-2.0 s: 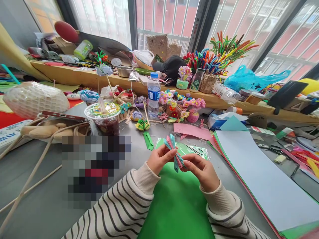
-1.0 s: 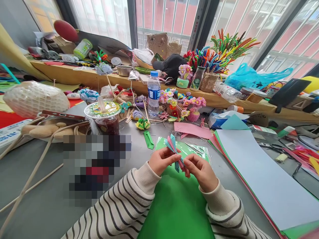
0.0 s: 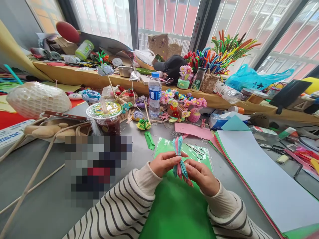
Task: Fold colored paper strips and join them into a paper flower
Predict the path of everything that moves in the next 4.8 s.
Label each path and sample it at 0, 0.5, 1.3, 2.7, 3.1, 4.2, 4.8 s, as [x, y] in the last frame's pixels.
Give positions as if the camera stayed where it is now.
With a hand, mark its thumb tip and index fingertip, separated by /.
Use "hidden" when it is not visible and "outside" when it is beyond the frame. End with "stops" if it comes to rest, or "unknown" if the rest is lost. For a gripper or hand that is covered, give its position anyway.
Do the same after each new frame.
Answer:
bundle of folded blue and pink paper strips: [179, 159] [178, 156] [180, 153] [179, 158] [185, 162] [182, 166] [181, 156]
left hand: [181, 159]/[187, 155] [180, 157]/[187, 152] [186, 162]/[179, 157] [182, 162]/[180, 159] [181, 164]/[186, 155] [179, 167]/[179, 168] [181, 159]/[180, 147]
right hand: [186, 165]/[185, 174] [187, 164]/[184, 173] [180, 167]/[183, 168] [185, 169]/[183, 161] [190, 166]/[186, 161] [187, 167]/[181, 166] [190, 160]/[182, 165]

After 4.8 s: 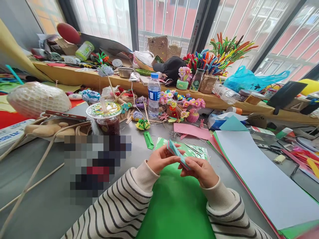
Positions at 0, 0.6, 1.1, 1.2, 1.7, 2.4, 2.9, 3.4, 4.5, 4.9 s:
bundle of folded blue and pink paper strips: [178, 155] [175, 153] [176, 157] [176, 157] [175, 158] [175, 160] [174, 160] [174, 159] [180, 153] [181, 155]
left hand: [179, 158]/[178, 147] [177, 155]/[175, 150] [180, 161]/[177, 155] [180, 160]/[177, 155] [180, 161]/[179, 159] [180, 163]/[178, 159] [180, 160]/[177, 158] [182, 166]/[179, 163] [175, 159]/[183, 153] [181, 166]/[186, 164]
right hand: [187, 159]/[180, 164] [182, 166]/[181, 165] [184, 163]/[185, 169] [184, 163]/[184, 170] [187, 163]/[183, 169] [183, 165]/[181, 180] [180, 166]/[179, 177] [183, 172]/[184, 176] [183, 166]/[183, 168] [187, 168]/[187, 172]

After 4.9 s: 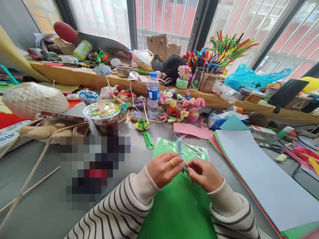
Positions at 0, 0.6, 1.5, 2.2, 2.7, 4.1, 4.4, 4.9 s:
bundle of folded blue and pink paper strips: [181, 155] [181, 155] [182, 157] [182, 156] [177, 154] [172, 153] stops
left hand: [181, 167]/[187, 165] [180, 163]/[185, 162] [178, 159]/[184, 156] [179, 159]/[182, 155] [178, 161]/[183, 158] [172, 150]/[170, 146] [175, 156]/[171, 149] [175, 156]/[172, 150]
right hand: [187, 169]/[187, 172] [185, 163]/[186, 168] [186, 162]/[179, 152] [185, 160]/[179, 152] [186, 160]/[179, 153] [186, 164]/[179, 155] [188, 162]/[182, 157] [188, 164]/[181, 159]

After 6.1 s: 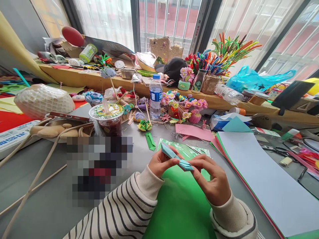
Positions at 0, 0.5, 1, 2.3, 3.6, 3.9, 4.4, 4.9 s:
bundle of folded blue and pink paper strips: [176, 158] [181, 153] [178, 156] [176, 156] stops
left hand: [180, 161]/[176, 153] [175, 159]/[178, 149] [177, 168]/[188, 166] [177, 162]/[179, 158] [176, 153]/[174, 152] [175, 153]/[174, 150] [174, 152]/[175, 150] [175, 155]/[174, 149]
right hand: [192, 168]/[186, 164] [192, 163]/[185, 157] [186, 167]/[180, 165] [186, 162]/[182, 159] [183, 164]/[179, 162] [185, 160]/[183, 162] [186, 161]/[184, 162] [185, 163]/[182, 163]

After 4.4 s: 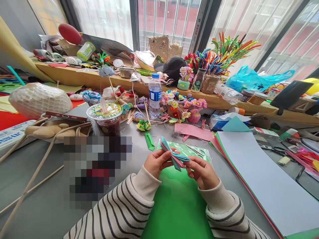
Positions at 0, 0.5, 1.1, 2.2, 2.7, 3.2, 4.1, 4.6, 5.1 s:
left hand: [173, 152]/[175, 150] [174, 155]/[174, 149] [176, 158]/[175, 152] [176, 156]/[175, 145] [178, 163]/[176, 144] [178, 158]/[176, 149] [176, 158]/[173, 153] [172, 154]/[173, 150] [176, 157]/[175, 153]
right hand: [186, 162]/[183, 162] [185, 163]/[181, 163] [186, 165]/[182, 162] [185, 164]/[179, 159] [184, 164]/[178, 159] [186, 164]/[181, 160] [187, 165]/[182, 163] [188, 165]/[183, 158] [181, 168]/[178, 158]

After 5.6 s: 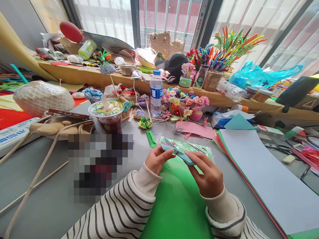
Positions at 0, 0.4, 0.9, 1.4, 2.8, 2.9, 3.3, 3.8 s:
bundle of folded blue and pink paper strips: [176, 151] [180, 155] [180, 158] [182, 161] [179, 157] [179, 157] [176, 155] [175, 160]
left hand: [174, 151]/[173, 147] [180, 158]/[176, 152] [183, 161]/[178, 155] [185, 164]/[181, 161] [179, 156]/[175, 152] [178, 154]/[173, 149] [179, 156]/[179, 155] [179, 154]/[178, 158]
right hand: [191, 162]/[184, 153] [185, 161]/[183, 151] [186, 163]/[182, 158] [188, 165]/[185, 161] [186, 167]/[185, 157] [188, 164]/[185, 157] [186, 166]/[184, 155] [183, 170]/[183, 172]

